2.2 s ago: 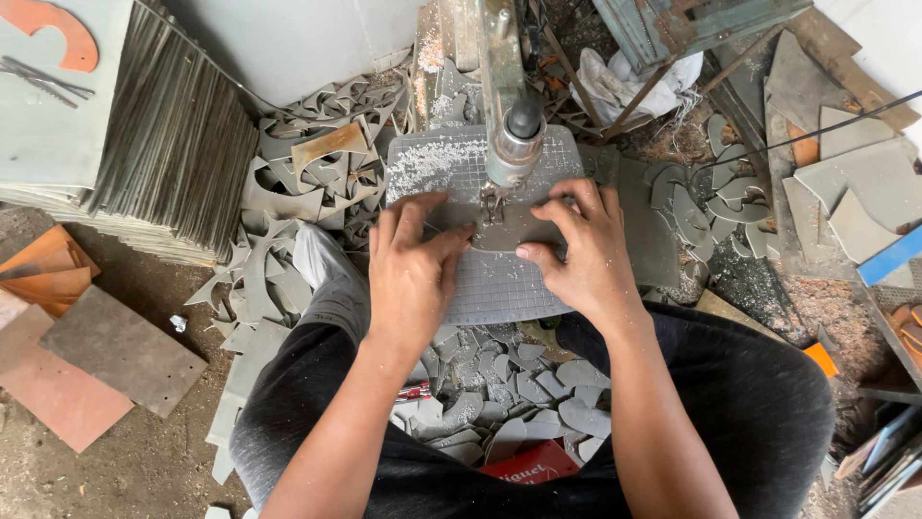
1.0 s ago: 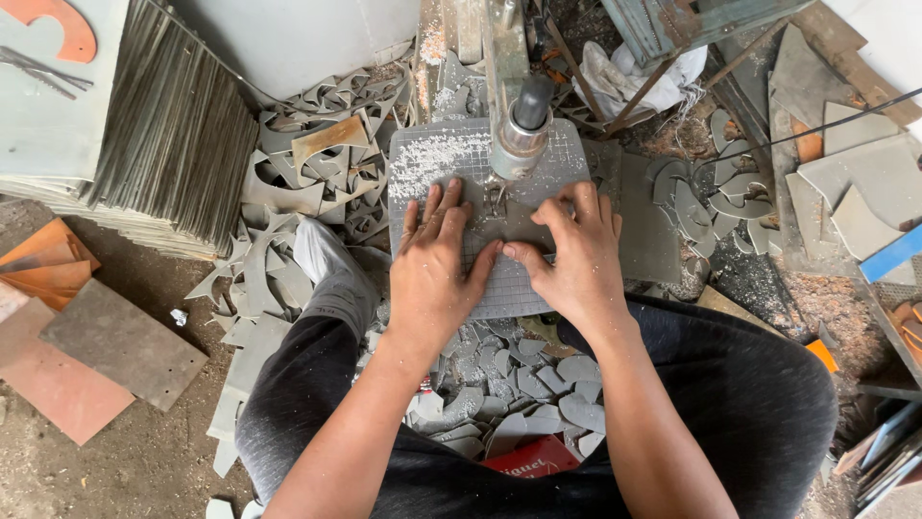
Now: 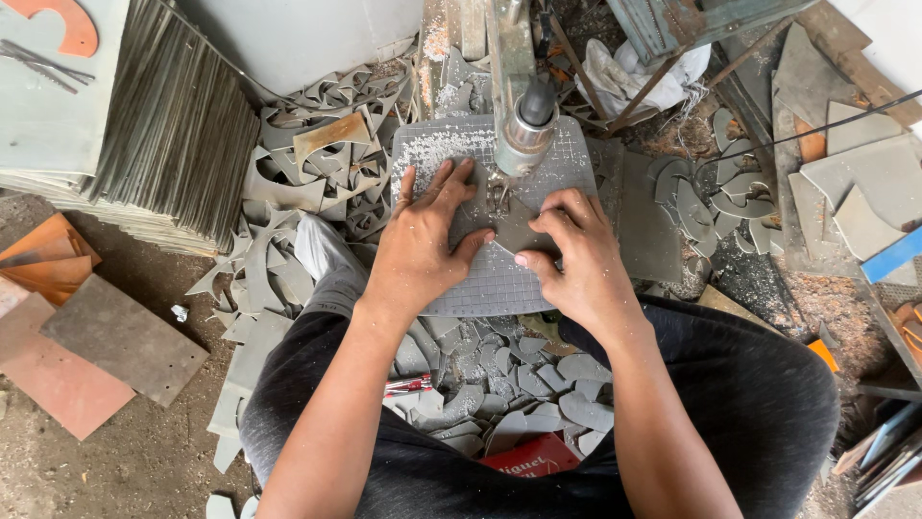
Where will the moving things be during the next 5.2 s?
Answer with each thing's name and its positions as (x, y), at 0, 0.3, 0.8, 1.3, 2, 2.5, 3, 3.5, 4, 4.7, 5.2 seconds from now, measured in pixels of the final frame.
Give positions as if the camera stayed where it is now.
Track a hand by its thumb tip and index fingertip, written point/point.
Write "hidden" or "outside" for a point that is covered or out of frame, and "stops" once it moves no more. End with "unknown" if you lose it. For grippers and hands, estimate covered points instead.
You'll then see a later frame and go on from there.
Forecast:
left hand: (487, 239)/(471, 189) (483, 237)/(472, 184) (501, 242)/(468, 190) (502, 242)/(469, 187) (498, 241)/(474, 182) (487, 237)/(480, 179) (493, 249)/(472, 194) (497, 249)/(475, 191) (503, 254)/(474, 205) (498, 250)/(474, 197) (496, 248)/(478, 192)
right hand: (521, 261)/(537, 231) (518, 261)/(534, 230) (509, 260)/(529, 234) (522, 271)/(527, 233) (512, 273)/(533, 224) (500, 270)/(524, 228) (496, 268)/(524, 232) (508, 276)/(525, 221) (518, 279)/(524, 224) (512, 277)/(522, 224) (503, 275)/(520, 225)

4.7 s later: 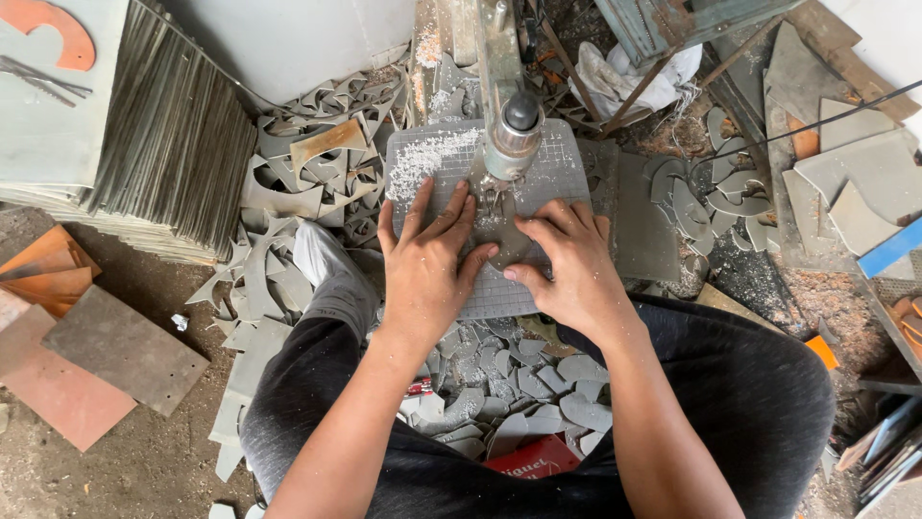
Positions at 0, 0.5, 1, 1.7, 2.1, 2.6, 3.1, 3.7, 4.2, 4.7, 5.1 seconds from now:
dark grey curved sheet piece: (498, 221) (499, 220) (498, 220) (498, 217) (495, 216) (494, 215) (496, 214) (497, 212) (495, 209) stops
left hand: (494, 253)/(469, 201) (492, 251)/(473, 196) (491, 248)/(474, 194) (482, 242)/(477, 187) (479, 238)/(480, 187) (479, 235)/(481, 183) (484, 258)/(468, 207) (495, 260)/(474, 213) (491, 255)/(474, 210) (488, 252)/(475, 203) (480, 248)/(475, 199)
right hand: (508, 279)/(518, 227) (500, 278)/(516, 227) (498, 275)/(515, 227) (489, 271)/(515, 231) (479, 268)/(512, 232) (478, 265)/(511, 231) (491, 266)/(512, 219) (547, 231)/(522, 192) stops

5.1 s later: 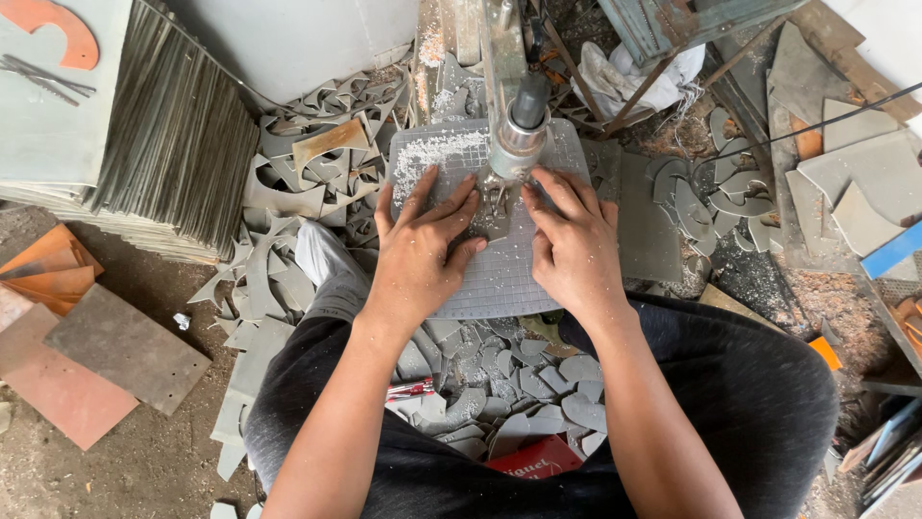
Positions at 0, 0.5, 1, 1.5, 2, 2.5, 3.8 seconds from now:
dark grey curved sheet piece: (496, 202) (494, 198) (493, 196) (492, 193) (493, 191) (493, 188) (566, 146)
left hand: (482, 248)/(476, 198) (479, 242)/(478, 193) (477, 237)/(478, 189) (474, 232)/(477, 185) (474, 227)/(477, 185) (474, 222)/(476, 184) (443, 205)/(446, 176)
right hand: (549, 234)/(525, 195) (547, 235)/(525, 192) (548, 233)/(527, 192) (546, 234)/(528, 191) (544, 234)/(528, 189) (546, 234)/(531, 188) (562, 209)/(563, 170)

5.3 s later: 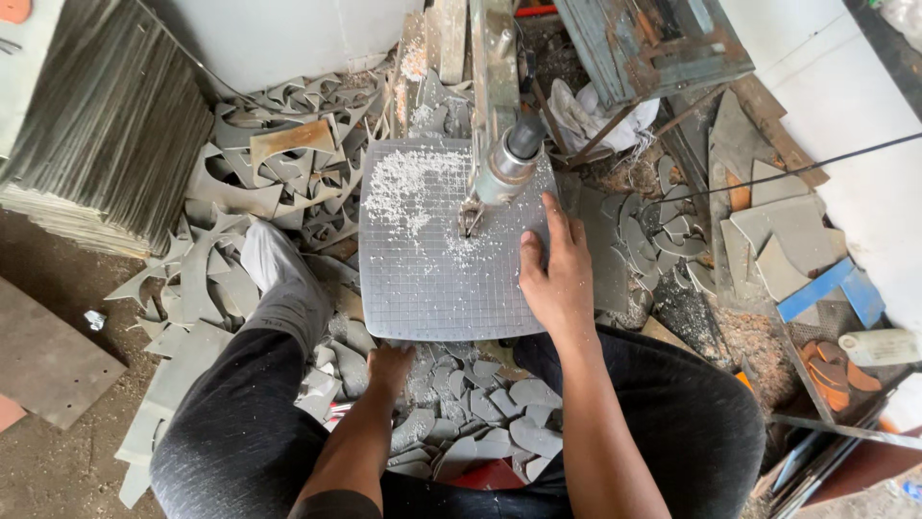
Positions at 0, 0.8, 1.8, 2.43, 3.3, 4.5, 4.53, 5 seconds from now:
light grey curved sheet piece: hidden hidden (515, 312) (462, 291) (485, 284) (487, 274) stops
left hand: (408, 361)/(410, 347) (436, 385)/(434, 365) (439, 275)/(439, 256) (455, 295)/(460, 289) (461, 305)/(447, 257) (464, 294)/(450, 251) stops
right hand: (530, 234)/(549, 191) (524, 232)/(542, 189) (560, 308)/(541, 275) (495, 337)/(524, 240) (512, 326)/(509, 261) (511, 309)/(504, 260) stops

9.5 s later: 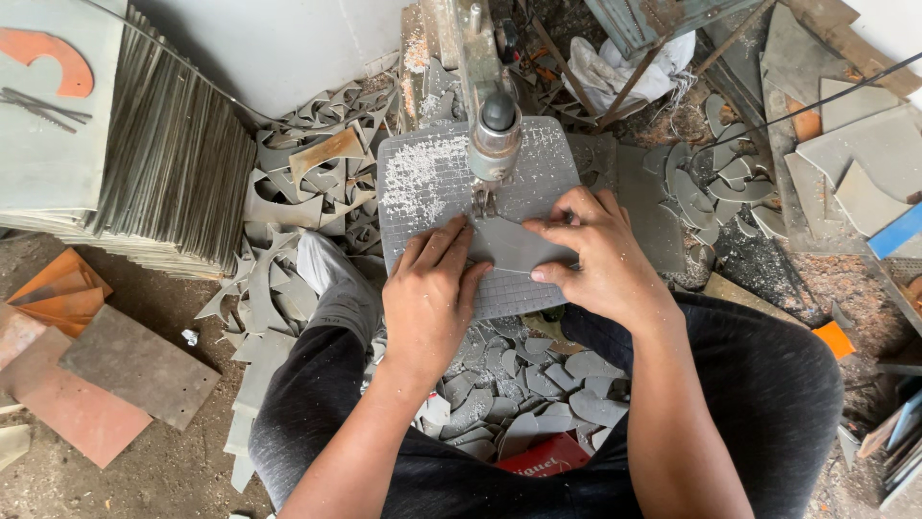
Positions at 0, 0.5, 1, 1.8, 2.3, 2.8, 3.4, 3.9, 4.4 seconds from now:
left hand: (484, 266)/(465, 228) (481, 265)/(465, 227) (478, 263)/(464, 223) (474, 262)/(463, 220) (473, 259)/(462, 213) (471, 256)/(461, 214) (472, 254)/(461, 209) (468, 252)/(461, 204) (470, 249)/(459, 202)
right hand: (539, 277)/(524, 230) (535, 278)/(523, 231) (533, 278)/(521, 230) (526, 279)/(519, 228) (521, 280)/(517, 227) (521, 276)/(517, 225) (518, 276)/(518, 224) stops

